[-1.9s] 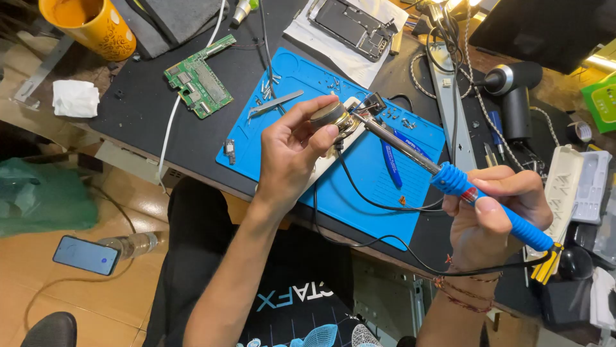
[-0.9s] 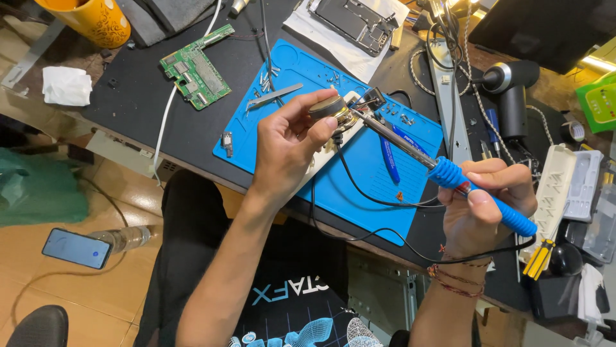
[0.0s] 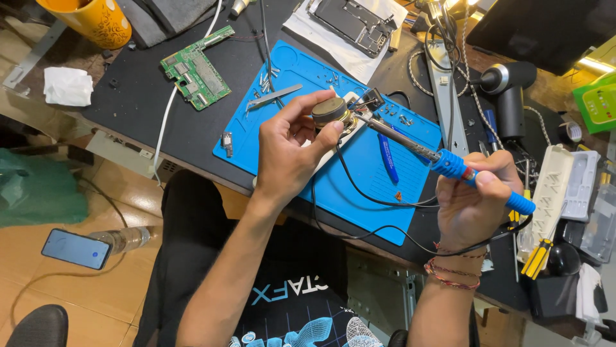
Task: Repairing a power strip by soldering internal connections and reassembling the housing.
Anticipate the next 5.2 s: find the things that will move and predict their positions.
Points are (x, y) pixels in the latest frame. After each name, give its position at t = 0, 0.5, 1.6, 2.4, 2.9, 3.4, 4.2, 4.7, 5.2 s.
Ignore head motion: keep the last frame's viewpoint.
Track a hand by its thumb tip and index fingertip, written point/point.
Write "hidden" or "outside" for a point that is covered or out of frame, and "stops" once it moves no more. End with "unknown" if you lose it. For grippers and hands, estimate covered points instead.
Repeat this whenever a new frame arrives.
blue-handled soldering iron: (448, 164) (446, 162) (467, 166) (468, 178) (461, 178) (453, 186) (459, 176) (446, 178) (443, 181)
small round speaker: (331, 114) (331, 115) (339, 123) (340, 129) (331, 127) (339, 131) stops
left hand: (342, 127)/(334, 94) (342, 129)/(332, 94) (349, 140)/(333, 100) (363, 157)/(323, 120) (354, 147)/(311, 100) (354, 151)/(321, 120) stops
right hand: (480, 174)/(473, 177) (477, 171)/(470, 175) (503, 177)/(488, 181) (509, 195)/(497, 197) (499, 196)/(490, 196) (490, 210)/(485, 200) (497, 195)/(489, 193) (481, 199)/(480, 197) (477, 200)/(476, 198)

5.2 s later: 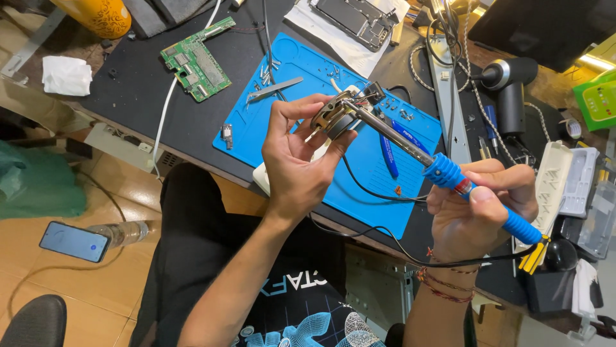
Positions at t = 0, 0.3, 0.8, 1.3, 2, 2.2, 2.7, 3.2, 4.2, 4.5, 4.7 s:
blue-handled soldering iron: (441, 171) (440, 170) (435, 164) (431, 157) (458, 144) (436, 132) (554, 121) (530, 119) (462, 127) (454, 128) (455, 126)
small round speaker: (337, 117) (335, 115) (333, 116) (329, 116) (291, 85) (298, 76) (295, 62) (283, 61) stops
left hand: (355, 139)/(320, 113) (353, 138)/(321, 111) (350, 129)/(322, 103) (342, 127)/(321, 103) (286, 98)/(294, 75) (294, 90)/(295, 65) (289, 74)/(306, 45) (373, 73)/(387, 63) (376, 80)/(374, 69) (374, 80)/(374, 73) (374, 83)/(371, 74)
right hand: (474, 189)/(473, 187) (474, 190)/(474, 187) (469, 181)/(467, 186) (464, 169)/(462, 180) (487, 159)/(473, 171) (465, 148)/(450, 156) (586, 144)/(555, 151) (573, 141)/(543, 131) (494, 136)/(480, 131) (485, 133)/(472, 133) (484, 133)/(474, 132)

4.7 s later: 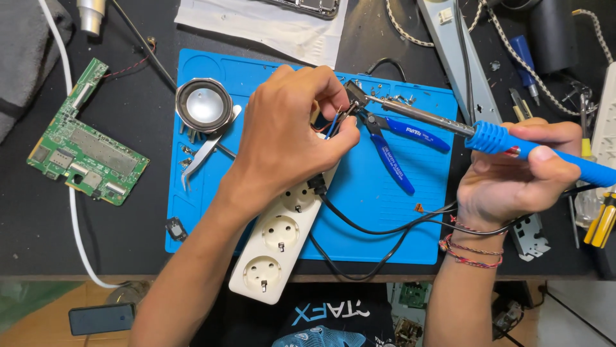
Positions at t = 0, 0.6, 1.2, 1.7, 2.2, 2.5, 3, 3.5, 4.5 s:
blue-handled soldering iron: (486, 137) (506, 133) (489, 144) (478, 143) (474, 142) (471, 141) (470, 142) stops
bundle of thin colored wires: (331, 124) (319, 115) (322, 116) stops
left hand: (345, 119)/(337, 111) (348, 129)/(340, 127) (350, 119)/(347, 115) (348, 116)/(348, 117) (348, 112)/(344, 119) (346, 112)/(342, 117) stops
right hand: (542, 151)/(519, 141) (563, 147)/(541, 137) (545, 154)/(520, 149) (532, 150)/(516, 145) (529, 155)/(510, 150) (527, 154)/(506, 149) (525, 152)/(506, 150) (520, 155)/(505, 150) (521, 160)/(508, 152)

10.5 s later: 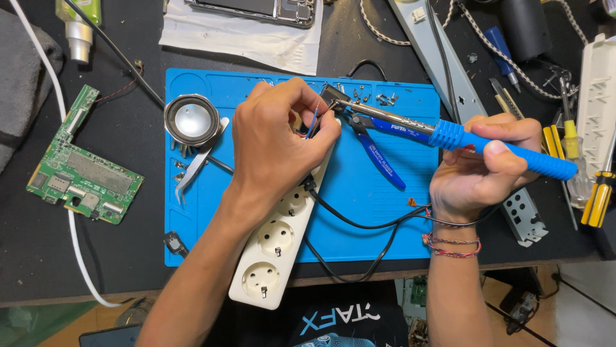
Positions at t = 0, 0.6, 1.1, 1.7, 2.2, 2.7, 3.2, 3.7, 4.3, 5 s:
blue-handled soldering iron: (447, 135) (446, 136) (448, 138) (450, 139) (459, 138) (451, 127) (448, 132) (449, 132) (451, 133) (455, 136)
right hand: (497, 143)/(483, 137) (493, 145)/(484, 138) (495, 149)/(488, 139) (499, 149)/(489, 140) (510, 146)/(500, 147) (495, 136)/(483, 128) (494, 141)/(485, 132) (495, 138)/(484, 134) (497, 140)/(485, 137) (501, 143)/(489, 139)

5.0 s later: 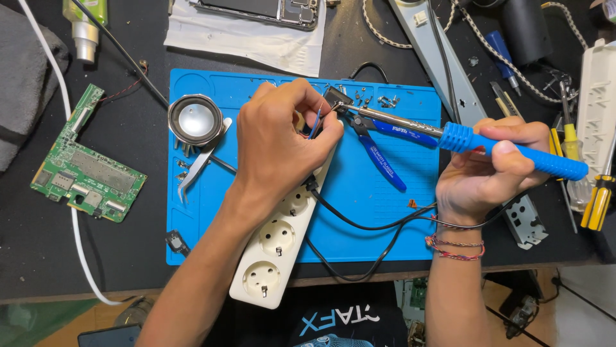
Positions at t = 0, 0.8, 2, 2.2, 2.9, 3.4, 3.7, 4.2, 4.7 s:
blue-handled soldering iron: (456, 138) (457, 136) (454, 135) (449, 136) (454, 134) (452, 135) (469, 129) (473, 126) (467, 138)
right hand: (502, 145)/(490, 141) (500, 145)/(491, 138) (500, 143)/(490, 142) (499, 142)/(483, 140) (501, 140)/(485, 138) (500, 139)/(484, 137) (517, 134)/(493, 132) (524, 125)/(496, 132) (516, 149)/(492, 146)

